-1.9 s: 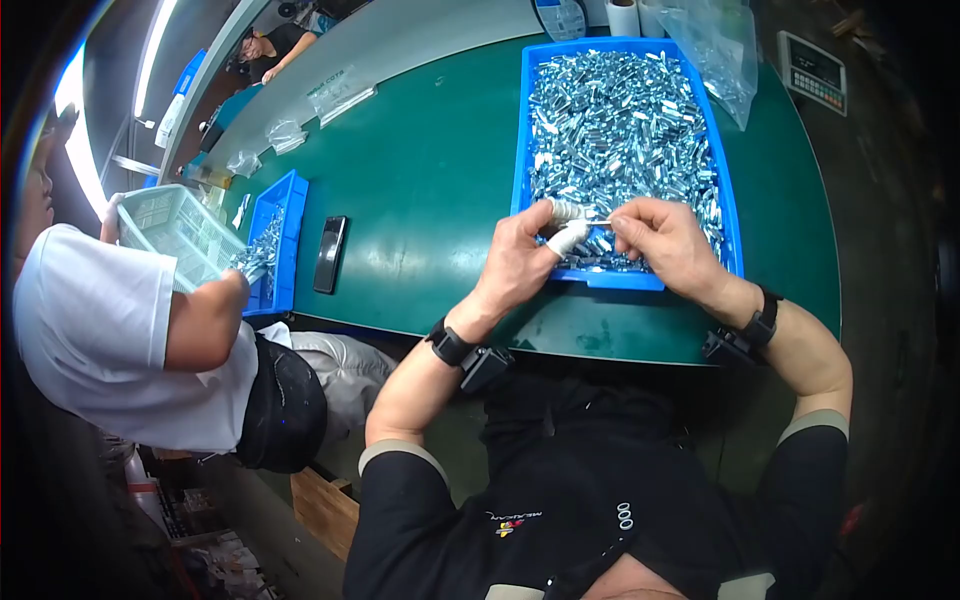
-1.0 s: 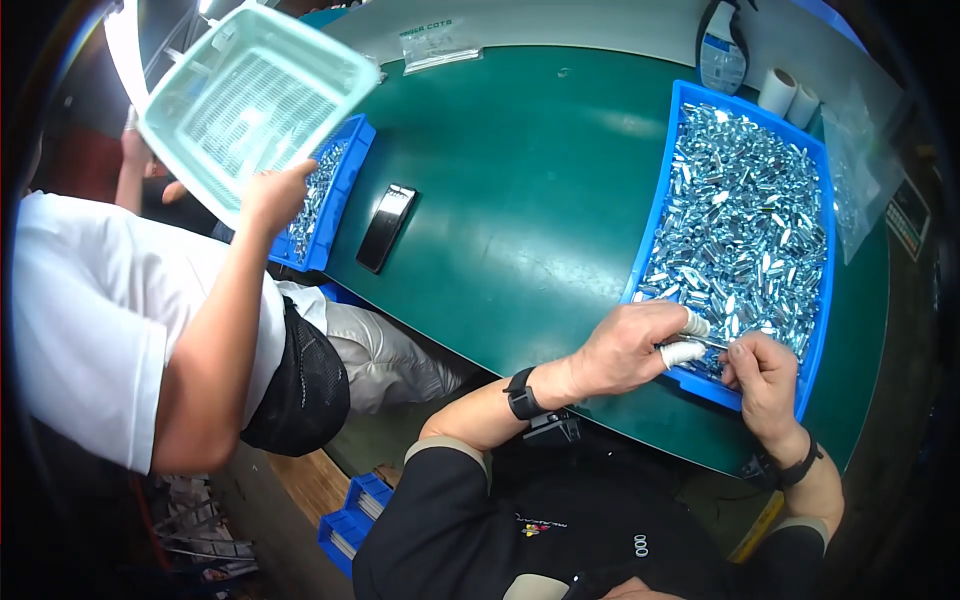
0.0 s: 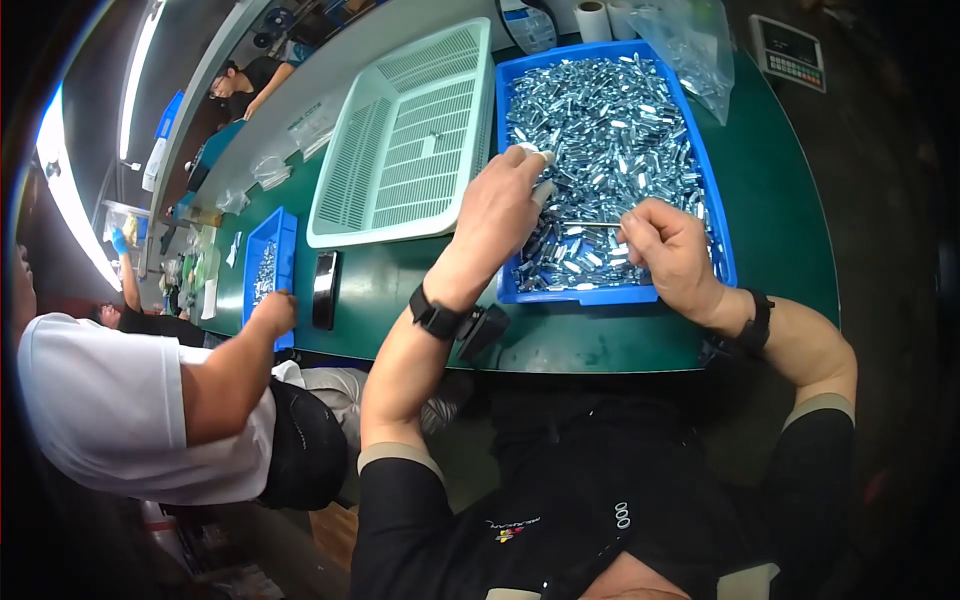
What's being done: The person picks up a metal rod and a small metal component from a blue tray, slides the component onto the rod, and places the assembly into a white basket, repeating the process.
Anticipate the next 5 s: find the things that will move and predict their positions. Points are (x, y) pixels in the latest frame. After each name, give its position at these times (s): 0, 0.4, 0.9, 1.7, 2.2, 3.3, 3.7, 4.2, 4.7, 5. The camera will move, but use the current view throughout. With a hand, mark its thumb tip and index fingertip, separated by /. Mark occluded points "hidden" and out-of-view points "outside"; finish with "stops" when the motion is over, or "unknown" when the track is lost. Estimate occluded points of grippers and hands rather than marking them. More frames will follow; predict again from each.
small metal sleeve: hidden hidden (572, 195) (569, 221) (569, 231) hidden hidden hidden hidden hidden
small metal sleeve: hidden hidden hidden hidden hidden hidden (545, 175) (550, 222) (572, 242) hidden
left hand: (548, 185)/(549, 158) (545, 179)/(545, 168) (572, 202)/(584, 188) (560, 222)/(557, 213) (566, 237)/(557, 224) (548, 182)/(544, 158) (545, 188)/(544, 170) (543, 233)/(543, 213) (564, 255)/(570, 237) (471, 193)/(471, 169)
right hand: (626, 220)/(624, 242) (618, 219)/(616, 243) (632, 220)/(630, 241) (625, 212)/(619, 230) (610, 230)/(616, 266) (610, 217)/(611, 244) (615, 209)/(611, 229) (604, 220)/(604, 241) (597, 225)/(604, 270) (611, 206)/(606, 250)

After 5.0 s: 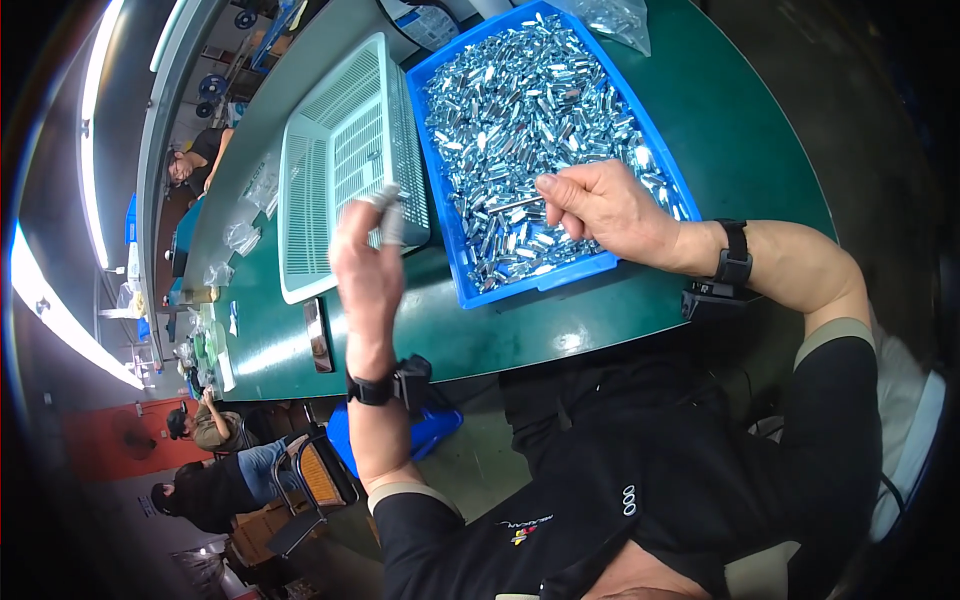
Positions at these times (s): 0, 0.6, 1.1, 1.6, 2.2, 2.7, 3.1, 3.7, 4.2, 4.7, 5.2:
thin metal rod: (519, 202) (513, 209) (514, 203) (528, 210) (523, 176) (522, 188) (520, 195) (527, 205) (521, 204) (520, 177) (517, 186)
small metal sleeve: hidden (485, 191) (473, 206) (517, 213) hidden hidden hidden hidden hidden hidden hidden
small metal sleeve: hidden hidden hidden hidden hidden (484, 199) (489, 201) (515, 210) (507, 209) hidden hidden
left hand: (403, 212)/(395, 189) (482, 206)/(483, 181) (463, 211)/(462, 194) (512, 219)/(512, 204) (486, 191)/(475, 174) (486, 212)/(474, 200) (485, 215)/(478, 197) (512, 219)/(505, 204) (509, 219)/(504, 205) (372, 196)/(354, 179) (504, 201)/(497, 182)
right hand: (540, 181)/(553, 226) (535, 199)/(547, 228) (538, 194)/(545, 218) (532, 196)/(551, 240) (549, 157)/(553, 206) (544, 180)/(554, 210) (545, 185)/(554, 212) (535, 186)/(552, 228) (532, 185)/(545, 219) (547, 164)/(544, 189) (541, 175)/(541, 197)

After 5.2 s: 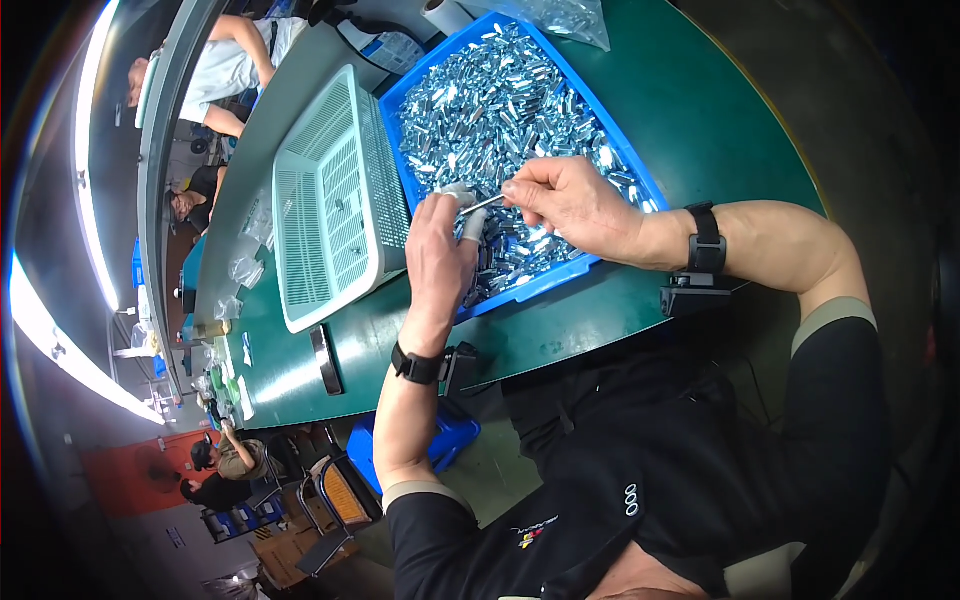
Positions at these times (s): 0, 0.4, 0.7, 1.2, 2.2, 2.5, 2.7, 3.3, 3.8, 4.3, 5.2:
thin metal rod: (485, 202) (487, 210) (497, 220) (487, 209) (492, 218) (495, 221) (499, 228) (486, 200) (483, 214) (484, 216) (483, 190)
small metal sleeve: hidden (466, 223) (485, 226) (444, 229) hidden hidden hidden hidden hidden hidden hidden
left hand: (480, 217)/(470, 200) (475, 233)/(459, 220) (484, 240)/(477, 223) (451, 240)/(438, 227) (473, 244)/(459, 235) (482, 237)/(475, 231) (482, 245)/(477, 238) (383, 242)/(370, 231) (461, 237)/(456, 218) (456, 229)/(447, 214) (399, 229)/(387, 213)
right hand: (506, 189)/(510, 210) (506, 199)/(510, 211) (503, 205)/(517, 226) (502, 186)/(523, 229) (510, 208)/(520, 222) (504, 208)/(523, 235) (500, 207)/(526, 242) (506, 184)/(521, 221) (504, 208)/(507, 220) (503, 210)/(506, 221) (505, 183)/(514, 212)

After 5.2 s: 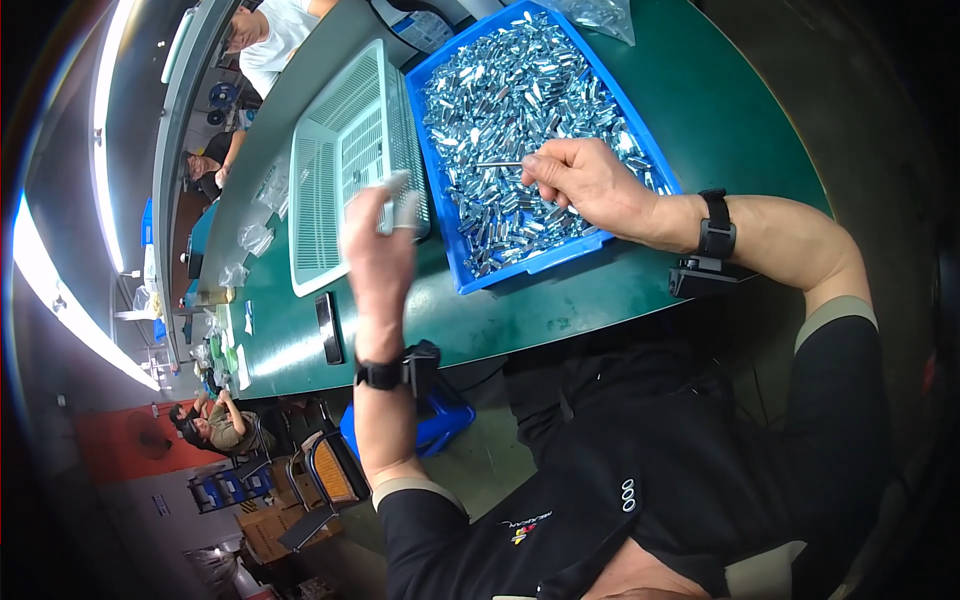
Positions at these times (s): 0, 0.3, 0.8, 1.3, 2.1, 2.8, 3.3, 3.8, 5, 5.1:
thin metal rod: (501, 165) (495, 174) (497, 185) (502, 202) (512, 198) (525, 179) (533, 174) (540, 191) (514, 188) (510, 188)
small metal sleeve: hidden hidden (459, 195) (488, 206) hidden hidden hidden hidden hidden hidden
small metal sleeve: hidden hidden hidden hidden hidden (493, 186) (508, 188) (521, 199) hidden hidden
left hand: (416, 198)/(405, 181) (484, 199)/(480, 189) (457, 204)/(447, 191) (495, 214)/(486, 198) (477, 234)/(475, 226) (496, 192)/(495, 182) (509, 194)/(506, 189) (522, 204)/(523, 200) (468, 172)/(466, 155) (462, 175)/(462, 156)
right hand: (523, 160)/(529, 190) (518, 172)/(522, 193) (519, 183)/(522, 198) (511, 194)/(527, 224) (527, 182)/(532, 196) (543, 171)/(546, 183) (547, 160)/(551, 174) (538, 182)/(559, 209) (533, 157)/(548, 188) (530, 165)/(543, 192)

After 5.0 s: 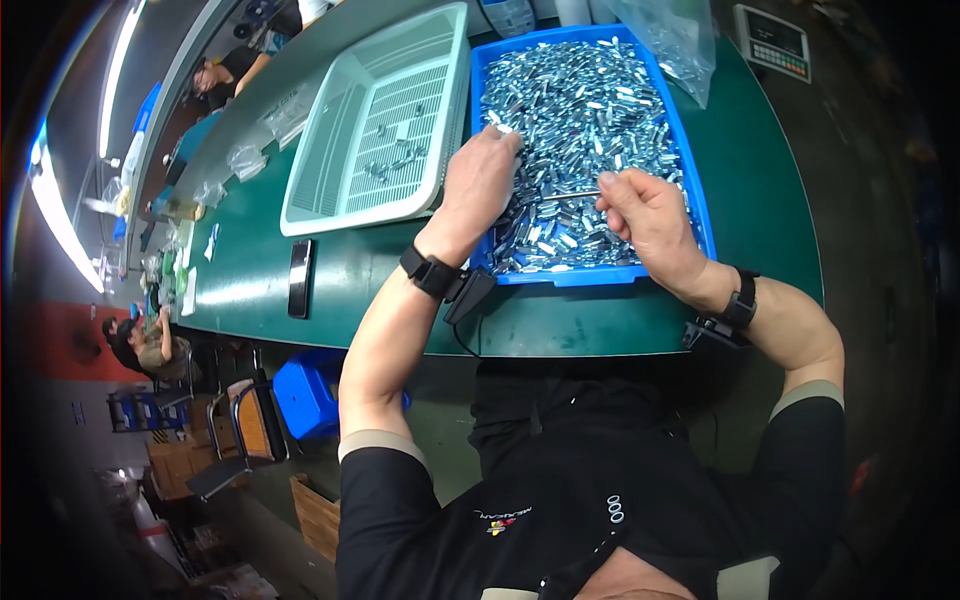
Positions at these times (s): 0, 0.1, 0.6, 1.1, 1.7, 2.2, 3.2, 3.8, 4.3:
small metal sleeve: hidden hidden (531, 190) (561, 206) hidden hidden hidden hidden hidden
small metal sleeve: hidden hidden hidden hidden hidden (529, 170) (546, 193) hidden hidden
left hand: (515, 162)/(520, 145) (511, 162)/(517, 144) (525, 213)/(528, 174) (554, 229)/(570, 192) (529, 157)/(532, 130) (534, 184)/(529, 167) (543, 200)/(537, 186) (435, 160)/(424, 139) (519, 211)/(518, 190)
right hand: (604, 174)/(603, 208) (599, 180)/(597, 209) (591, 186)/(592, 199) (583, 192)/(586, 234) (604, 171)/(597, 214) (591, 182)/(591, 214) (589, 183)/(590, 230) (599, 173)/(594, 218) (583, 191)/(584, 219)

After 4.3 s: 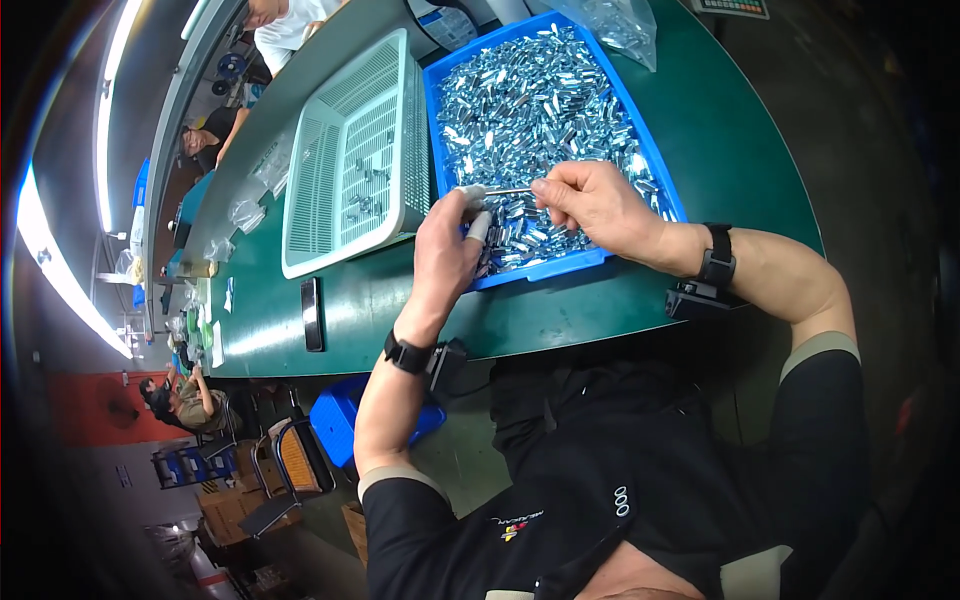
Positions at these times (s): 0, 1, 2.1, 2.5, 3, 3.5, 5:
thin metal rod: (513, 190) (525, 210) (515, 189) (520, 194) (524, 209) (513, 198) (515, 222)
small metal sleeve: (483, 206) (502, 218) hidden hidden hidden hidden hidden
small metal sleeve: hidden hidden (474, 195) (497, 203) (513, 214) hidden hidden
left hand: (488, 216)/(482, 197) (502, 230)/(497, 205) (473, 203)/(469, 197) (497, 213)/(486, 201) (512, 223)/(508, 213) (471, 249)/(464, 229) (493, 243)/(481, 228)
right hand: (535, 185)/(545, 211) (538, 195)/(555, 228) (541, 172)/(544, 207) (538, 178)/(544, 208) (525, 196)/(544, 236) (532, 179)/(546, 221) (531, 212)/(552, 234)

